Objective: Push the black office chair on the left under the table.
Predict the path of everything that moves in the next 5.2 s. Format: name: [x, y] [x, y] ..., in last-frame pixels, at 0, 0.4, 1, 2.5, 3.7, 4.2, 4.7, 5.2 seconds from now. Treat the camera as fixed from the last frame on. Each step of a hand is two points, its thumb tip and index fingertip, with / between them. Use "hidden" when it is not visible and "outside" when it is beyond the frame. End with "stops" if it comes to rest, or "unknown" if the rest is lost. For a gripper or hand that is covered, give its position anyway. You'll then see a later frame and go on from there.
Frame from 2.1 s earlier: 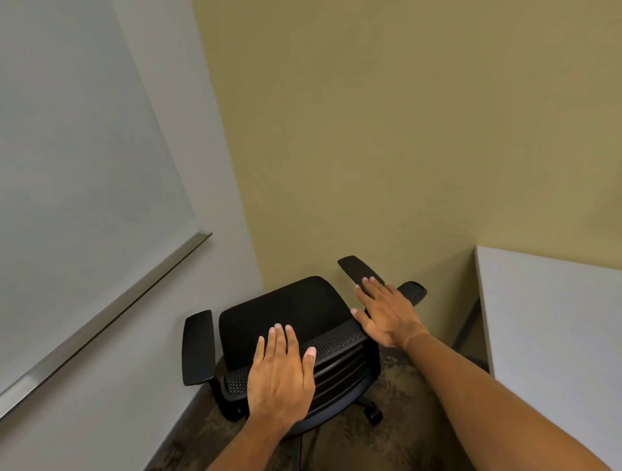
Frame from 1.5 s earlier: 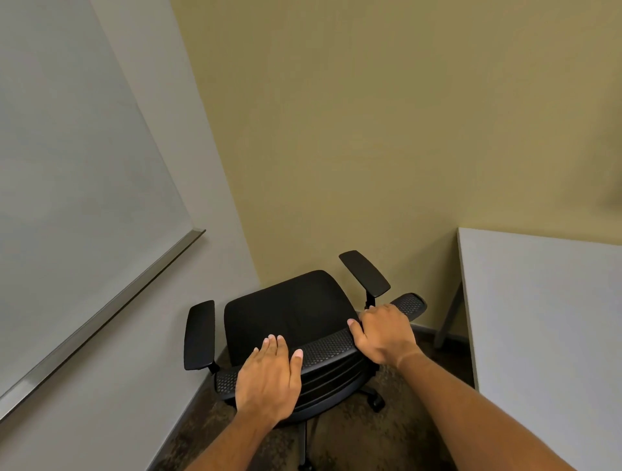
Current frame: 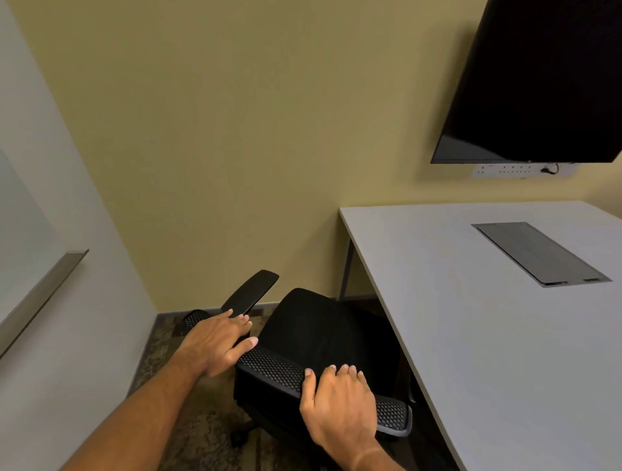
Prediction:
black slatted mesh-back office chair: [290, 377] [290, 340] [309, 304] [324, 250] [326, 236] [321, 242] stops
left hand: [258, 336]/[254, 321] [258, 288]/[273, 271] [296, 251]/[309, 241] [336, 216]/[346, 204] [343, 210]/[355, 197] [362, 222]/[384, 208] [443, 306]/[494, 285] outside
right hand: [311, 371]/[330, 360] [300, 327]/[328, 326] [317, 274]/[356, 277] [339, 225]/[372, 229] [344, 219]/[374, 224] [364, 230]/[401, 236] [452, 326]/[523, 361] unknown

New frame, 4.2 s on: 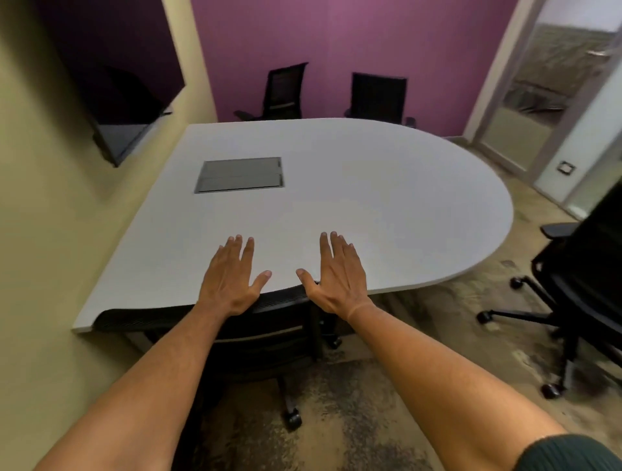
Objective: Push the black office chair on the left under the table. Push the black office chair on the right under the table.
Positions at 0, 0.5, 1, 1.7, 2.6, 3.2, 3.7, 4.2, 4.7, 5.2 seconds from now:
black office chair with solid back: [588, 277] [588, 277] [588, 277] [588, 277] outside outside outside outside outside outside
left hand: [267, 269]/[247, 236] [434, 225]/[420, 187] [578, 215]/[565, 180] outside outside outside outside/[606, 224] outside/[589, 244] [619, 282]/[573, 266] [603, 306]/[560, 305]
right hand: [300, 267]/[326, 231] [462, 224]/[499, 197] [613, 222]/outside outside outside outside outside outside outside outside

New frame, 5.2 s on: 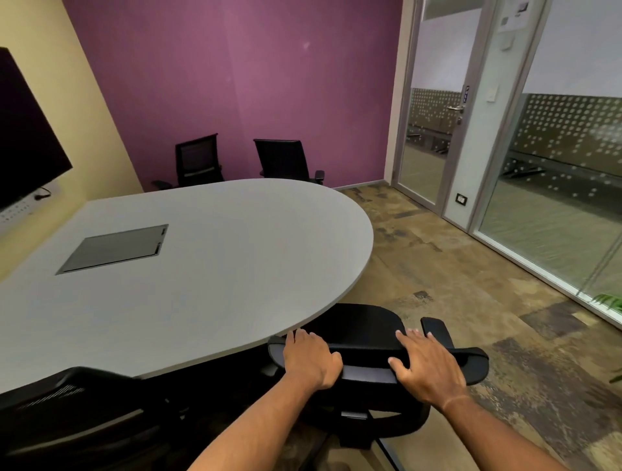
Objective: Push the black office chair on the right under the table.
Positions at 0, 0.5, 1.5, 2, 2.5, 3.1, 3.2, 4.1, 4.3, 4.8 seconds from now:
black office chair with solid back: [364, 384] [347, 402] [309, 394] [308, 389] [300, 390] [291, 374] [290, 371] [301, 385] [305, 386] [300, 380]
left hand: [332, 349]/[312, 351] [317, 377]/[292, 361] [287, 362]/[246, 347] [297, 342]/[262, 326] [278, 355]/[246, 342] [276, 333]/[243, 318] [278, 329]/[244, 313] [296, 349]/[262, 331] [300, 353]/[264, 333] [280, 340]/[257, 318]
right hand: [390, 356]/[398, 327] [378, 367]/[379, 330] [327, 351]/[327, 312] [337, 341]/[331, 307] [326, 338]/[323, 305] [313, 314]/[314, 287] [314, 309]/[313, 283] [333, 325]/[329, 315] [339, 333]/[336, 320] [332, 322]/[327, 305]

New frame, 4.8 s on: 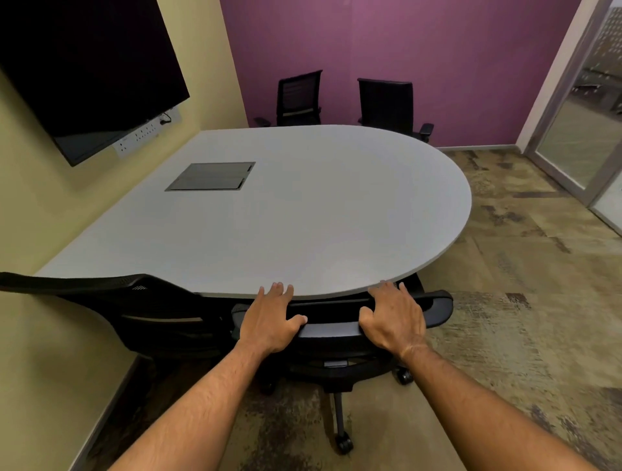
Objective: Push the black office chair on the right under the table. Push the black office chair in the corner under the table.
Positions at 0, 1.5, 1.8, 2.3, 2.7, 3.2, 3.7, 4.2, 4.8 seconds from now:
black office chair with solid back: [335, 345] [334, 327] [332, 326] [331, 325] [345, 326] [345, 326] [345, 326] [345, 326] hidden
left hand: [305, 310]/[291, 279] [314, 278]/[292, 253] [315, 277]/[292, 251] [319, 280]/[295, 249] [334, 272]/[304, 234] [407, 216]/[383, 171] [470, 168]/[451, 134] [507, 132]/[491, 104] [533, 93]/[513, 75]
right hand: [367, 310]/[370, 289] [350, 273]/[371, 251] [351, 272]/[369, 250] [353, 269]/[371, 246] [366, 259]/[386, 226] [439, 217]/[467, 180] [502, 160]/[534, 129] [532, 130]/[562, 103] [548, 97]/[567, 75]

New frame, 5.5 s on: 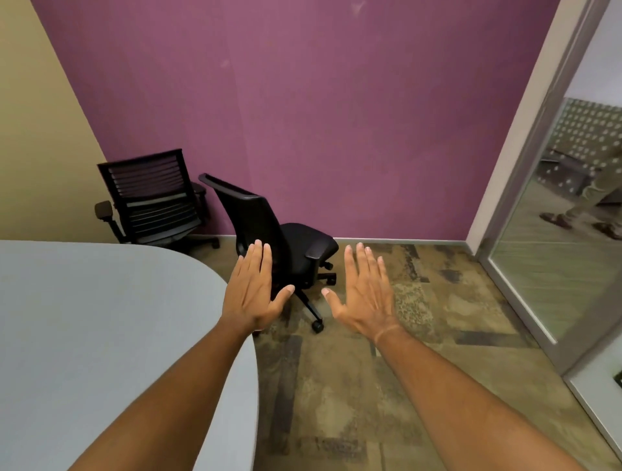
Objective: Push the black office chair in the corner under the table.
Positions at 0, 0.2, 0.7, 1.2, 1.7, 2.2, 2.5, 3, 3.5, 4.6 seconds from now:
black office chair with grey top rail: [272, 243] [272, 243] [272, 243] [272, 243] [272, 243] [256, 244] [263, 256] [277, 260] [281, 259] [266, 258]
left hand: [291, 282]/[266, 243] [297, 252]/[274, 222] [279, 208]/[259, 191] [237, 187]/[221, 177] [223, 185]/[209, 178] [231, 181]/[217, 174] [242, 195]/[232, 186] [263, 200]/[258, 196] [278, 197]/[266, 195] [273, 195]/[254, 198]
right hand: [325, 288]/[351, 246] [327, 252]/[345, 219] [298, 210]/[307, 188] [247, 190]/[256, 173] [226, 190]/[238, 180] [240, 191]/[249, 183] [267, 191]/[275, 187] [304, 186]/[310, 182] [314, 182]/[315, 177] [304, 174]/[295, 173]

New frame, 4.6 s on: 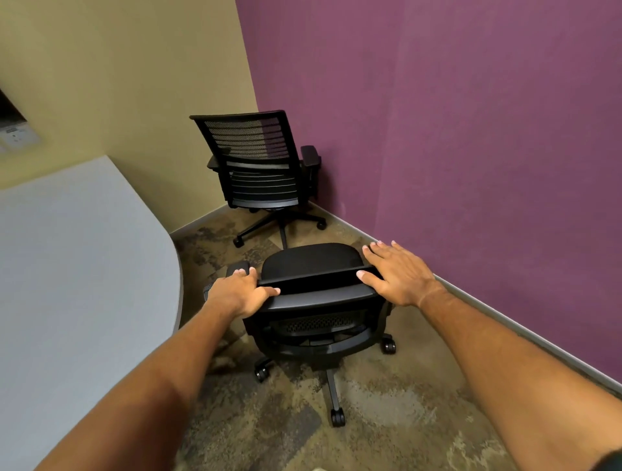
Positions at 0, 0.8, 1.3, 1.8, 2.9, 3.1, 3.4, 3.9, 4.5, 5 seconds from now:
black office chair with grey top rail: [313, 311] [307, 294] [301, 287] [296, 285] [254, 305] [242, 303] [233, 308] [222, 309] [213, 309] [217, 311]
left hand: [275, 285]/[252, 268] [268, 255]/[256, 241] [275, 246]/[261, 239] [284, 239]/[263, 237] [247, 247]/[204, 253] [235, 252]/[198, 257] [229, 244]/[194, 255] [214, 233]/[178, 249] [205, 229]/[173, 242] [216, 229]/[191, 245]
right hand: [362, 270]/[366, 244] [330, 231]/[333, 219] [335, 214]/[332, 199] [332, 200]/[326, 190] [271, 209]/[256, 196] [261, 206]/[243, 195] [248, 195]/[223, 188] [220, 189]/[197, 185] [208, 180]/[181, 183] [218, 178]/[188, 182]

